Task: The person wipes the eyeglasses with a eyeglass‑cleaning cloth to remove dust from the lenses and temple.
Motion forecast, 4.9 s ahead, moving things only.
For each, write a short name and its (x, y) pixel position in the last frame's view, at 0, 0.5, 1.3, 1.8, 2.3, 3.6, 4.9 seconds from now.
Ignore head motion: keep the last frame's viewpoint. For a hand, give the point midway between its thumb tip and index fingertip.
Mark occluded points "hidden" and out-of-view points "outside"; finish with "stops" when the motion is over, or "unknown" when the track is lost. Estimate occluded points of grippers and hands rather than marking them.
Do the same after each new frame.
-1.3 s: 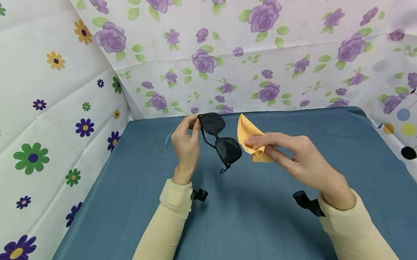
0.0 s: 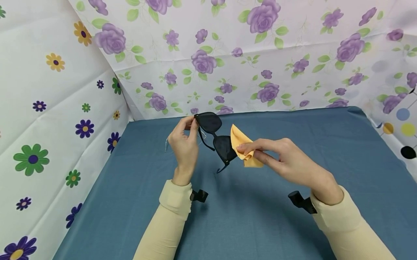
black sunglasses: (215, 136) (214, 132) (220, 119) (223, 116) (226, 117) (247, 116) (237, 148)
orange cleaning cloth: (244, 147) (251, 152) (258, 132) (254, 133) (251, 137) (274, 124) (260, 132)
left hand: (195, 118) (193, 117) (196, 118) (198, 117) (200, 118) (215, 126) (236, 148)
right hand: (244, 154) (250, 156) (259, 127) (255, 127) (248, 132) (270, 118) (254, 133)

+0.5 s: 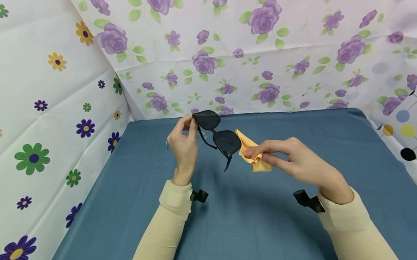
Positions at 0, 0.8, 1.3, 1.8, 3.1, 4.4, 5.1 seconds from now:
black sunglasses: (215, 132) (221, 120) (224, 117) (227, 117) (248, 116) (238, 148) (237, 146)
orange cleaning cloth: (252, 152) (259, 133) (255, 133) (252, 137) (275, 125) (261, 133) (264, 131)
left hand: (194, 118) (197, 118) (199, 118) (201, 118) (216, 126) (237, 149) (237, 147)
right hand: (251, 156) (260, 127) (256, 128) (249, 132) (271, 118) (255, 134) (256, 131)

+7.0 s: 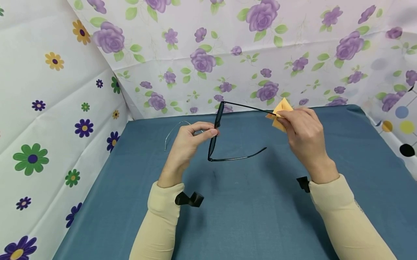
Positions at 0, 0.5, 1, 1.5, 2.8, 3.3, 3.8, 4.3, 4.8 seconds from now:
black sunglasses: (216, 129) (227, 138) (234, 145) (236, 146) (218, 130) (210, 125) (209, 124) (218, 127) (220, 128)
orange cleaning cloth: (280, 114) (283, 117) (259, 130) (257, 130) (274, 120) (279, 117) (273, 120) (249, 136) (222, 155)
left hand: (214, 132) (224, 140) (233, 146) (236, 146) (216, 131) (209, 126) (208, 124) (217, 128) (220, 129)
right hand: (274, 117) (283, 109) (257, 121) (252, 129) (271, 118) (279, 113) (272, 114) (245, 133) (219, 159)

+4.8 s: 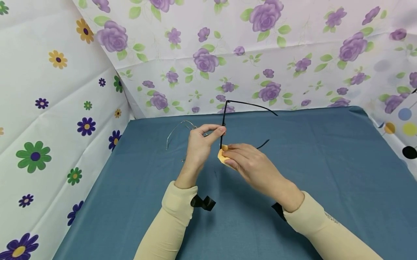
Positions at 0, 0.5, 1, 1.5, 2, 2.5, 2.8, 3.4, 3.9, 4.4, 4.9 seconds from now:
black sunglasses: (223, 128) (222, 128) (210, 126) (206, 125) (208, 125) (224, 129) (222, 128) (210, 125) (210, 124) (221, 129) (230, 134)
orange cleaning cloth: (224, 155) (228, 153) (243, 142) (252, 141) (267, 129) (226, 156) (229, 154) (259, 143) (268, 132) (257, 132) (257, 132)
left hand: (223, 129) (221, 129) (210, 126) (205, 125) (207, 126) (223, 130) (221, 130) (209, 125) (209, 124) (220, 130) (229, 134)
right hand: (221, 159) (226, 158) (240, 147) (249, 142) (262, 126) (224, 158) (227, 158) (253, 142) (265, 127) (259, 127) (262, 123)

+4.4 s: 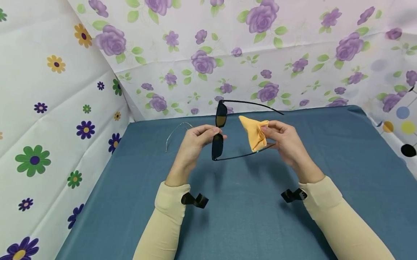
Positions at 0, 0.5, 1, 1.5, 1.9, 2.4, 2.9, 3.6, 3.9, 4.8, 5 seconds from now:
black sunglasses: (219, 130) (229, 135) (235, 138) (240, 141) (242, 144) (244, 145) (236, 141) (238, 143) stops
orange cleaning cloth: (255, 133) (255, 132) (262, 132) (249, 128) (250, 129) (254, 124) (246, 134) (250, 133) (252, 131) (251, 126) (250, 128)
left hand: (219, 131) (227, 135) (234, 139) (238, 142) (240, 145) (241, 146) (236, 142) (236, 143) (235, 143) (237, 145) (237, 145)
right hand: (257, 127) (260, 124) (259, 126) (244, 136) (244, 133) (247, 128) (240, 139) (246, 137) (249, 135) (246, 130) (244, 132)

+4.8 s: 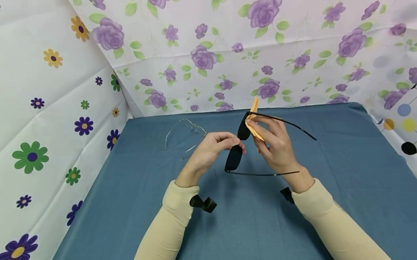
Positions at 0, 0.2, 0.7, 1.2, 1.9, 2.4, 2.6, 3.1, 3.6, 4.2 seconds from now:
orange cleaning cloth: (252, 123) (251, 125) (251, 125) (247, 130) (251, 141) (263, 128) (253, 131) (252, 130) (248, 135) (248, 128)
right hand: (247, 128) (245, 129) (246, 127) (243, 134) (245, 134) (262, 122) (250, 129) (247, 130) stops

